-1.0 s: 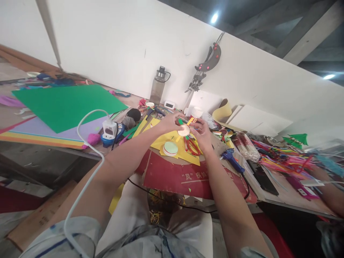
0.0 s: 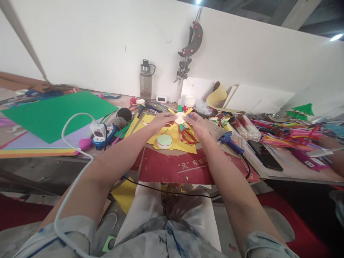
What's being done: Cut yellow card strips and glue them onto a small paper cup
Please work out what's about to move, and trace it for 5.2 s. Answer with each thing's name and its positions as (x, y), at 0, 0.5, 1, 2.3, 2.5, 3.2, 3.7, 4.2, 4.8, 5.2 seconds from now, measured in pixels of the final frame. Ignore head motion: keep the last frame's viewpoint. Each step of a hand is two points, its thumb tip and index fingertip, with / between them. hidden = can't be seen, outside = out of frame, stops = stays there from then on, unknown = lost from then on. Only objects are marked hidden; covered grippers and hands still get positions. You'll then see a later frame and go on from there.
small paper cup with yellow and green strips: (180, 118) (181, 116) (181, 115) (183, 113) (184, 113) (180, 113) (168, 109) stops
left hand: (179, 116)/(176, 120) (179, 112)/(175, 121) (181, 117)/(176, 121) (181, 115)/(179, 120) (181, 119)/(178, 120) (182, 119)/(179, 118) (172, 112)/(168, 111) (169, 112)/(166, 110) (167, 110)/(164, 110) (167, 110)/(163, 109)
right hand: (183, 117)/(186, 115) (184, 115)/(189, 114) (184, 115)/(190, 113) (186, 112)/(192, 111) (188, 112)/(194, 111) (183, 114)/(189, 111) (200, 117)/(200, 122) (222, 142)/(219, 142) (220, 142)/(217, 141) (189, 137)/(189, 133)

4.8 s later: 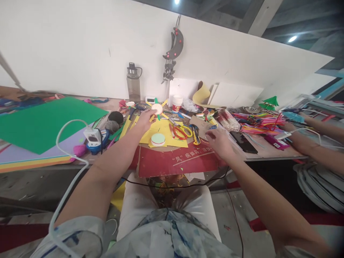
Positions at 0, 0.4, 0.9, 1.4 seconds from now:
small paper cup with yellow and green strips: (157, 109) (157, 109) (154, 107) (151, 105)
red-handled scissors: (177, 130) (175, 130) (188, 119) (180, 119)
left hand: (158, 111)/(155, 111) (158, 111)/(154, 110) (155, 108)/(152, 108) (151, 107)/(148, 105)
right hand: (206, 136)/(204, 135) (180, 134)/(180, 130) (181, 121)/(184, 114) (171, 120)/(174, 121)

